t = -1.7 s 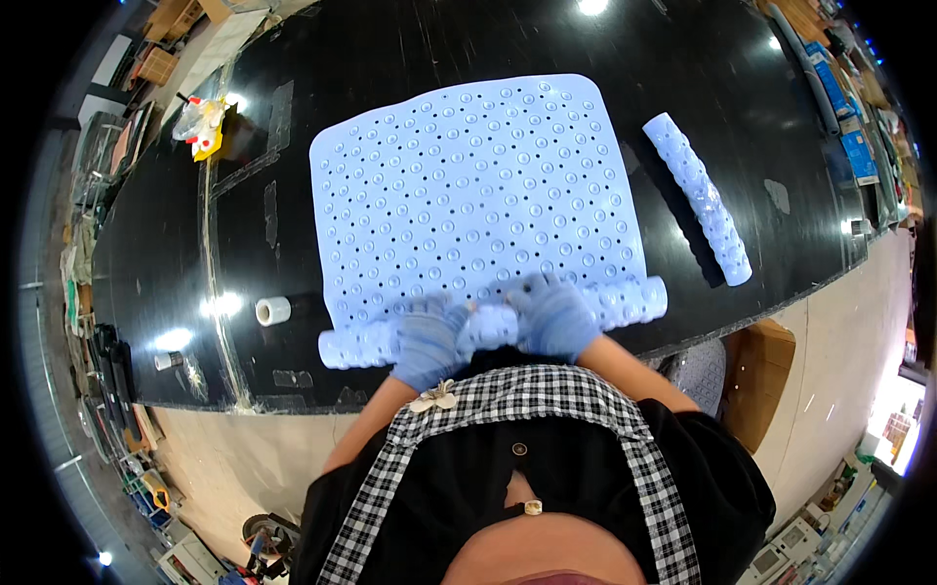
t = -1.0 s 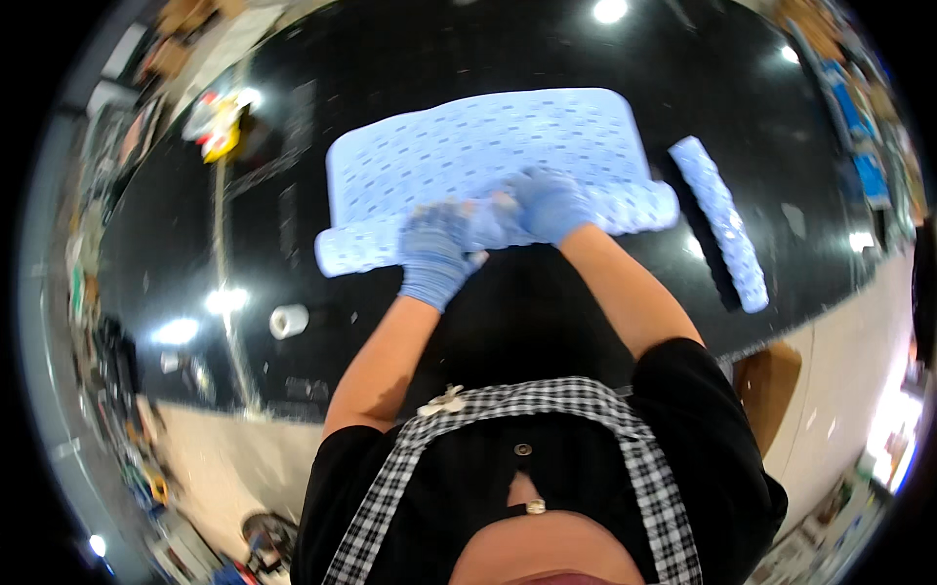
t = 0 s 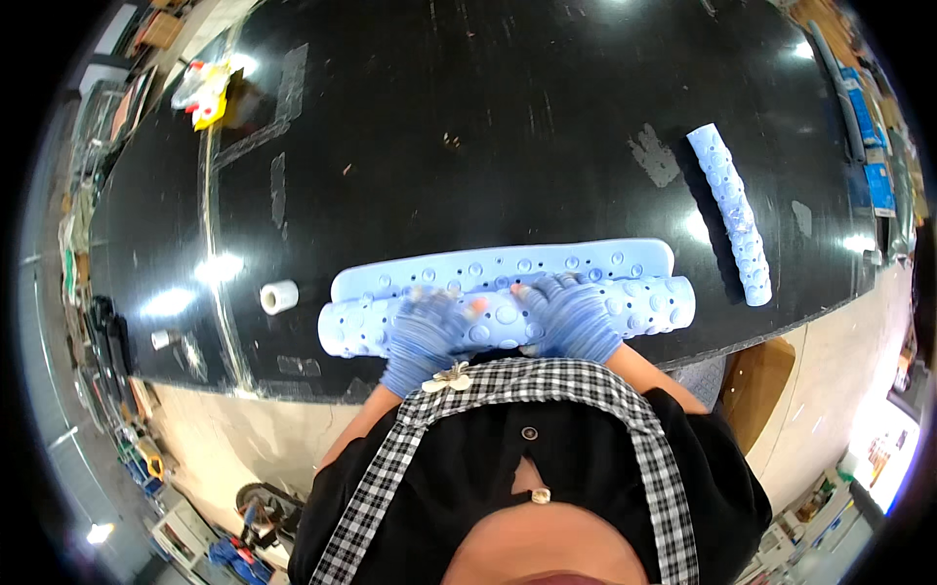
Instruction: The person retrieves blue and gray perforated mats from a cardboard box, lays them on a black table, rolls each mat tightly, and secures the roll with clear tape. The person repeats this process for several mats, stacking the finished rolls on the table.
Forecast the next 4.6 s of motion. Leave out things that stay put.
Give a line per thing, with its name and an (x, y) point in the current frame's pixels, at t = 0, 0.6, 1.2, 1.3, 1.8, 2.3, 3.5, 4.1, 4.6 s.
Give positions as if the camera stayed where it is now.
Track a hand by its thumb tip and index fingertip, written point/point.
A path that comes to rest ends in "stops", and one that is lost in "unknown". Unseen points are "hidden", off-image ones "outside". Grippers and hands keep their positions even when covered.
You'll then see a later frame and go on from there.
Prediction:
large light blue perforated mat: (502, 304) (493, 307) (482, 302) (492, 302) (504, 312) (501, 308) (496, 256) (479, 104) (473, 283)
roll of clear tape: (278, 297) (278, 297) (276, 304) (275, 286) (492, 290) (495, 296) (502, 329) (491, 138) (470, 335)
left hand: (466, 350)/(457, 298) (343, 323)/(328, 297) (287, 303)/(269, 298) (283, 286)/(282, 284) (509, 308)/(499, 284) (508, 314)/(501, 291) (499, 318)/(507, 320) (501, 147)/(502, 151) (474, 329)/(470, 309)
right hand: (525, 344)/(524, 285) (665, 277)/(681, 283) (527, 333)/(525, 269) (530, 334)/(529, 272) (529, 306)/(522, 233) (519, 206)/(514, 217) (538, 284)/(542, 213) (507, 99)/(509, 48) (509, 324)/(522, 266)

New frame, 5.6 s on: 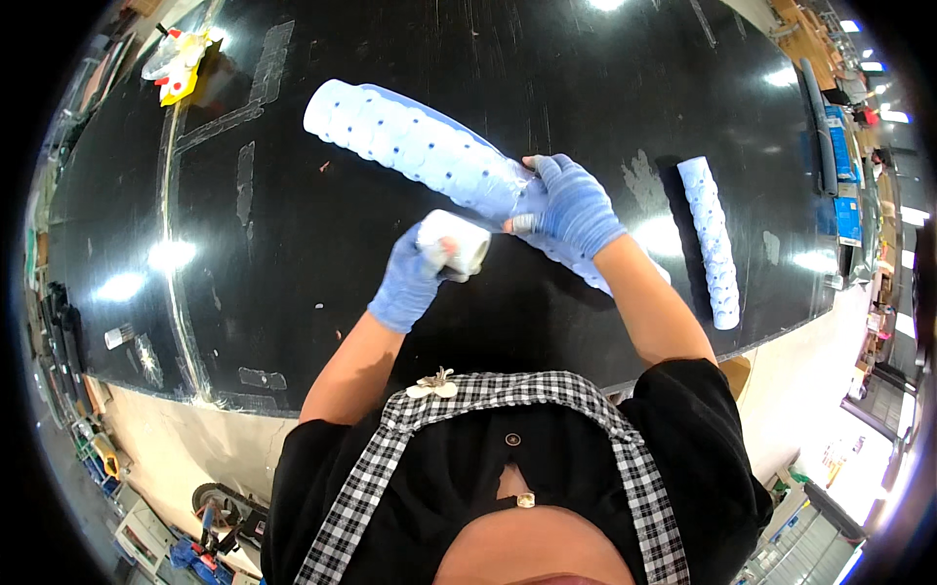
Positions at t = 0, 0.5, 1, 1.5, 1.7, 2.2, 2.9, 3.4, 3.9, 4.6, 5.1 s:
large light blue perforated mat: (490, 180) (494, 163) (529, 106) (485, 255) (545, 202) (579, 172) (708, 286) (714, 332) stops
roll of clear tape: (454, 243) (421, 281) (539, 158) (472, 315) (529, 254) (593, 382) (215, 245) stops
gray perforated mat: hidden hidden hidden hidden hidden (673, 400) (673, 400) (640, 391) (633, 389) (636, 390) (706, 428)
left hand: (451, 239)/(461, 227) (416, 281)/(420, 262) (534, 166)/(526, 159) (475, 322)/(471, 309) (533, 248)/(524, 244) (582, 386)/(604, 328) (359, 220)/(335, 194) (619, 310)/(638, 275) unknown
right hand: (507, 235)/(534, 161) (538, 184)/(551, 133) (562, 118)/(583, 79) (516, 301)/(523, 233) (594, 197)/(605, 162) (569, 200)/(596, 146) (671, 296)/(716, 283) (601, 430)/(589, 439) (603, 429)/(592, 449) (603, 405)/(613, 407) (706, 472)/(709, 472)

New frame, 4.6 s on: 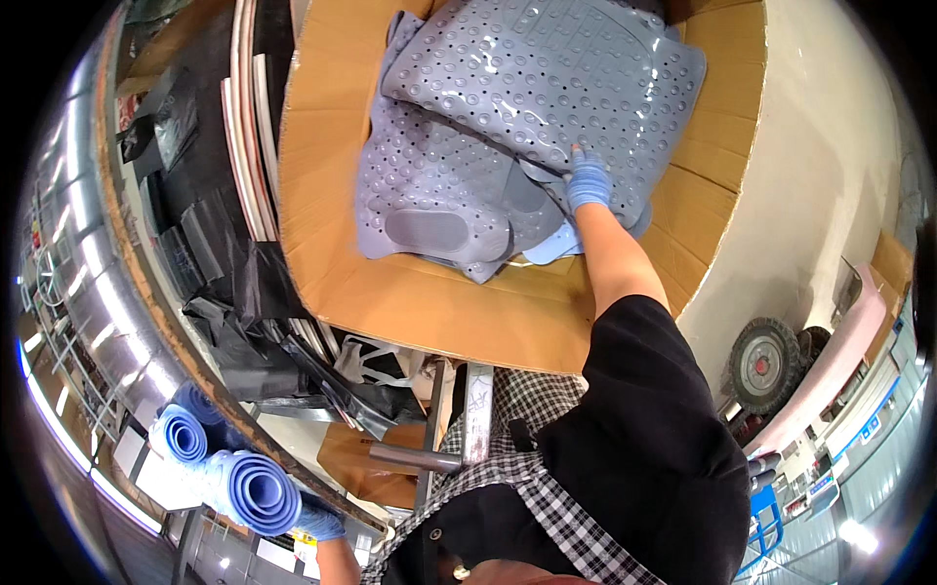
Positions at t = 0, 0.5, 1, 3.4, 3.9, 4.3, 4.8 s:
gray perforated mat: (549, 88) (537, 127) outside (284, 473) (300, 508) (319, 491) (322, 490)
right hand: (565, 169)/(575, 143) (767, 219)/(786, 181) unknown

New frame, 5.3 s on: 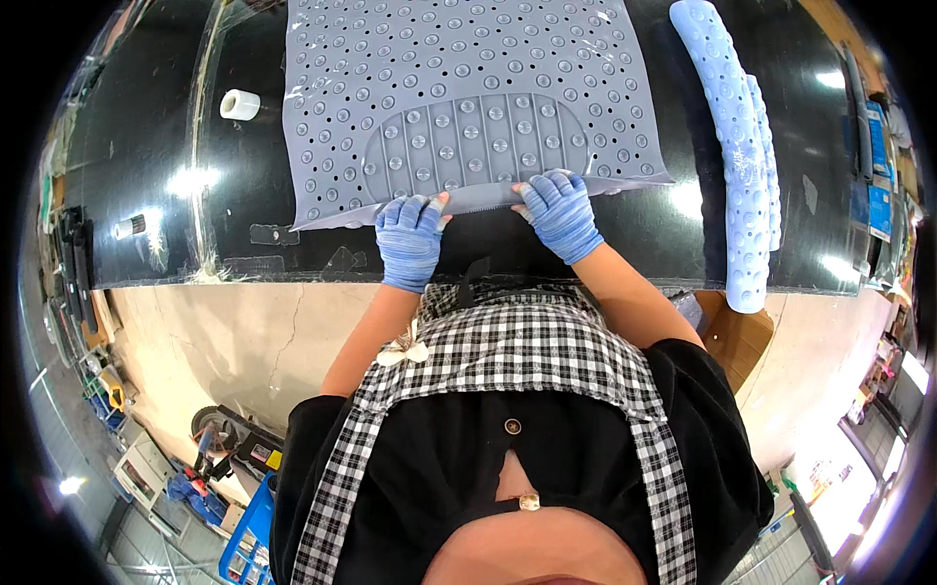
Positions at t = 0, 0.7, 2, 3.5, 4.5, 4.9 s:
gray perforated mat: (468, 91) (480, 78) (485, 45) (488, 20) (485, 23) (479, 25)
left hand: (448, 219)/(443, 194) (411, 178)/(384, 171) (398, 171)/(374, 150) (451, 124)/(476, 73) stops
right hand: (518, 208)/(521, 188) (534, 152)/(561, 150) (554, 151)/(586, 126) (649, 81)/(648, 80) (641, 87)/(644, 87) (682, 154)/(684, 168)

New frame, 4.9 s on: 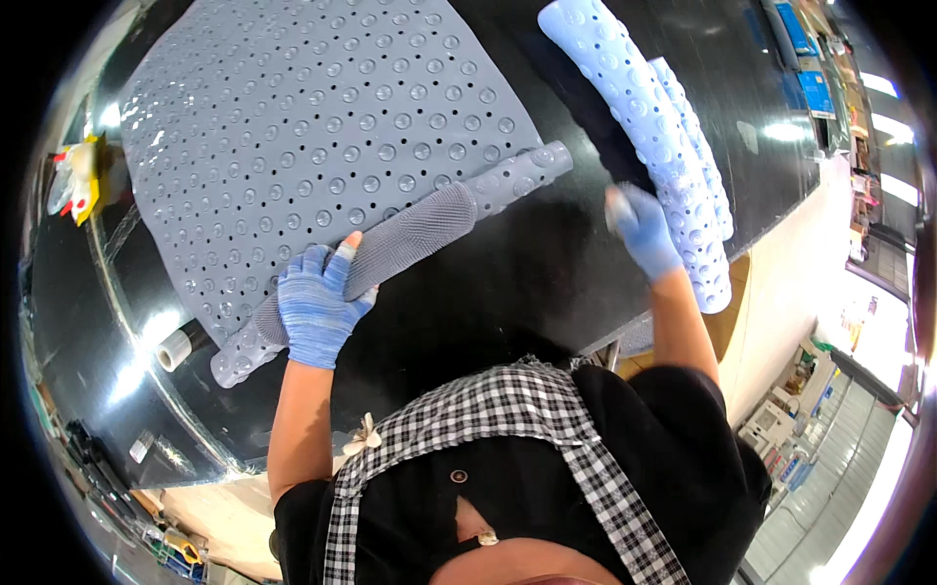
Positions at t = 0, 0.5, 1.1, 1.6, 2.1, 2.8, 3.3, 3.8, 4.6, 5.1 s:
roll of clear tape: (174, 350) (174, 350) (174, 350) (174, 350) (174, 350) (174, 350) (174, 350) (174, 350) (170, 327) (347, 351)
gray perforated mat: (329, 161) (313, 133) (259, 87) (240, 89) (351, 209) (332, 211) (282, 150) (274, 114) (411, 317) (393, 344)
left hand: (364, 287)/(356, 232) (351, 273)/(317, 225) (291, 184)/(251, 152) (277, 169)/(247, 138) (273, 375)/(246, 367) (258, 335)/(239, 337) (285, 192)/(251, 136) (263, 161)/(242, 98) (178, 332)/(157, 328) (366, 361)/(345, 330)
right hand: (605, 202)/(611, 214) (376, 241)/(373, 201) (301, 107)/(333, 89) (333, 125)/(312, 85) (438, 319)/(404, 269) (443, 310)/(443, 267) (340, 210)/(311, 146) (334, 106)/(290, 65) (439, 339)/(391, 285) (419, 378)/(375, 294)

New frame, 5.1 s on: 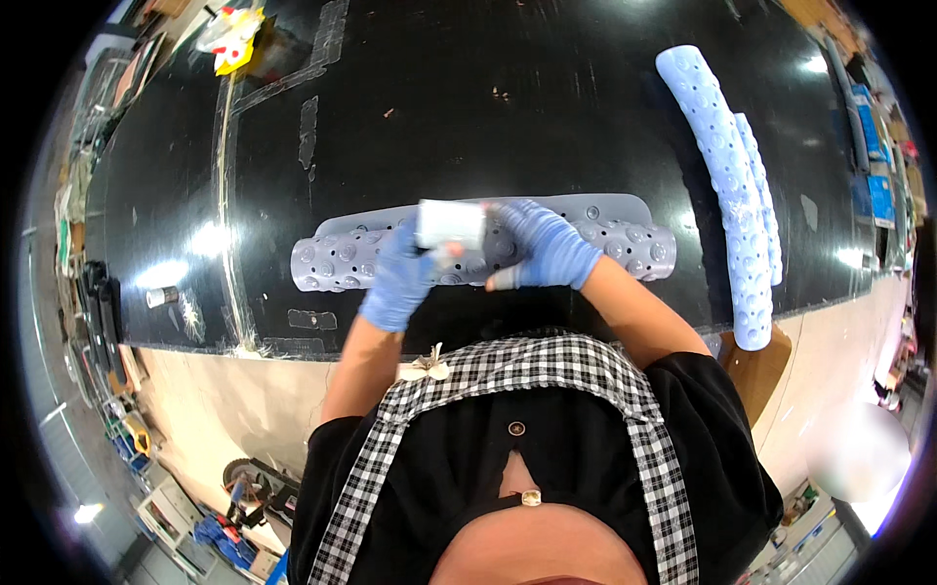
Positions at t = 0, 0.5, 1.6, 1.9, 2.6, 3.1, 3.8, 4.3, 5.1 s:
roll of clear tape: (449, 225) (468, 220) (472, 235) (473, 177) (459, 175) (493, 158) (542, 128) (253, 228) hidden
gray perforated mat: (483, 246) (481, 254) (479, 205) (474, 138) (480, 138) (488, 113) (541, 61) (702, 187) (666, 200)
left hand: (456, 248)/(448, 220) (482, 232)/(470, 230) (473, 238)/(485, 246) (482, 183)/(479, 186) (462, 184)/(469, 184) (494, 149)/(500, 162) (538, 162)/(557, 146) (264, 216)/(245, 219) (634, 249)/(640, 211)
right hand: (492, 283)/(485, 201) (496, 233)/(487, 204) (519, 236)/(517, 163) (508, 115)/(522, 58) (518, 161)/(518, 115) (548, 99)/(565, 49) (536, 74)/(542, 32) (686, 191)/(722, 166) (659, 390)/(647, 389)

